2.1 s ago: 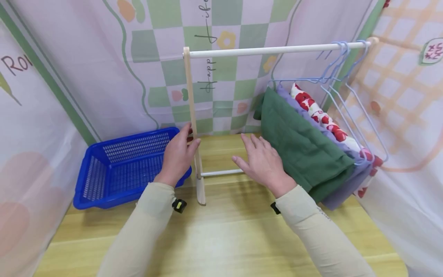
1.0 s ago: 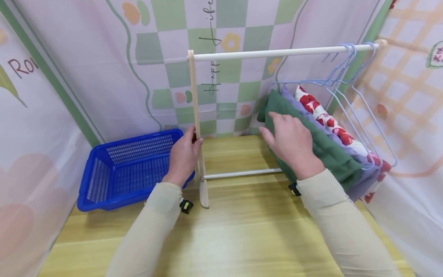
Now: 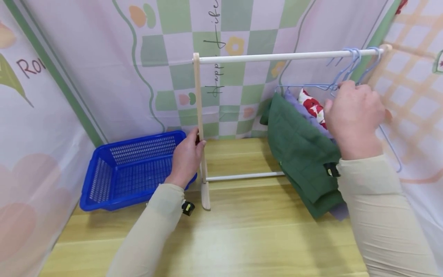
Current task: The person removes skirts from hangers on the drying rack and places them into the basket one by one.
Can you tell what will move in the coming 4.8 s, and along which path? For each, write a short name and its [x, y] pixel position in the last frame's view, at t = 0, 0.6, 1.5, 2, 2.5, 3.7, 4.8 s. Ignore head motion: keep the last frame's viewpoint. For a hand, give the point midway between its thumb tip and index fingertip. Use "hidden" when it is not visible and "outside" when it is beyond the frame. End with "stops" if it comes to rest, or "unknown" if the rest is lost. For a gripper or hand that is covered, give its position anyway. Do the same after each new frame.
green skirt: [302, 154] [302, 155] [298, 154] [294, 155] [290, 156] [280, 155] [272, 158]
light blue wire hanger: [331, 89] [330, 90] [322, 90] [313, 91] [306, 92] [289, 93] [276, 95]
right hand: [348, 97] [350, 103] [335, 95] [330, 95] [323, 96] [306, 96] [292, 100]

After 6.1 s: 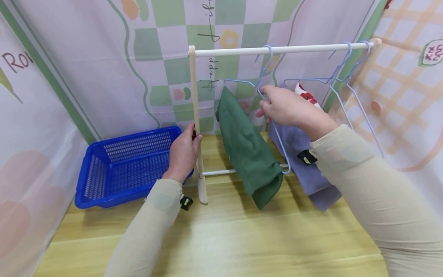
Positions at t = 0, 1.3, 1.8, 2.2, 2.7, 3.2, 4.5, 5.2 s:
green skirt: [249, 150] [239, 153] [238, 153] stops
light blue wire hanger: [258, 89] [245, 91] [242, 92] stops
left hand: [210, 130] [210, 130] [210, 129] [210, 130] [209, 131] [206, 129] [224, 152] [223, 159]
right hand: [269, 94] [255, 96] [252, 91] [247, 92] stops

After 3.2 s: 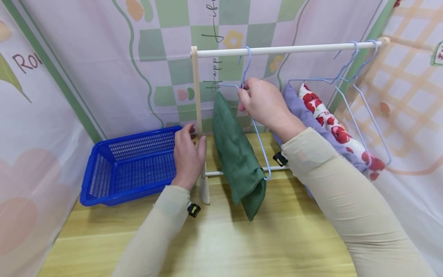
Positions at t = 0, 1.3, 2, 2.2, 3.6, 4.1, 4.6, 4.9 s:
left hand: [208, 130] [227, 152] [226, 159] [226, 160] [222, 154] [223, 151] [225, 149] [225, 148]

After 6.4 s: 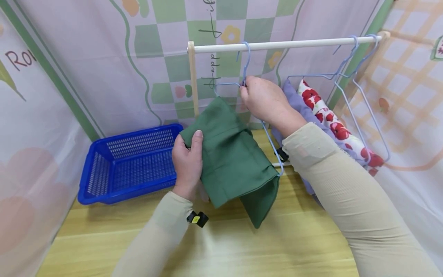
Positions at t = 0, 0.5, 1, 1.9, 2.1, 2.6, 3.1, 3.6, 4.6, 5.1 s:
green skirt: [231, 157] [229, 157] [226, 156] [221, 155] [220, 153] [215, 151] [212, 149] [208, 147] [198, 144] [191, 143]
left hand: [208, 132] [204, 129] [199, 127] [190, 120] [188, 119] [183, 115] [175, 113] [167, 112] [147, 103] [138, 102]

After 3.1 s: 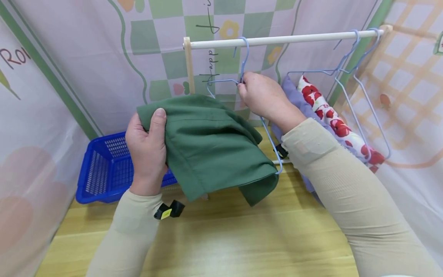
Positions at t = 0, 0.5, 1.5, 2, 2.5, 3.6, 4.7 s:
green skirt: [209, 148] [205, 145] [195, 143] [188, 141] [181, 141] [162, 142] [142, 153]
left hand: [171, 111] [163, 110] [142, 101] [132, 100] [123, 99] [95, 96] [65, 98]

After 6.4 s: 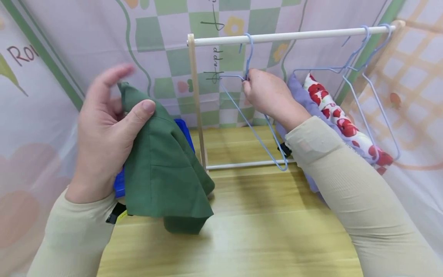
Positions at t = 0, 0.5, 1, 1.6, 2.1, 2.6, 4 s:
green skirt: [165, 163] [171, 169] [173, 172] [176, 176] [179, 175] [173, 173] [168, 185]
left hand: [154, 89] [177, 112] [178, 119] [173, 123] [170, 120] [169, 113] [174, 94]

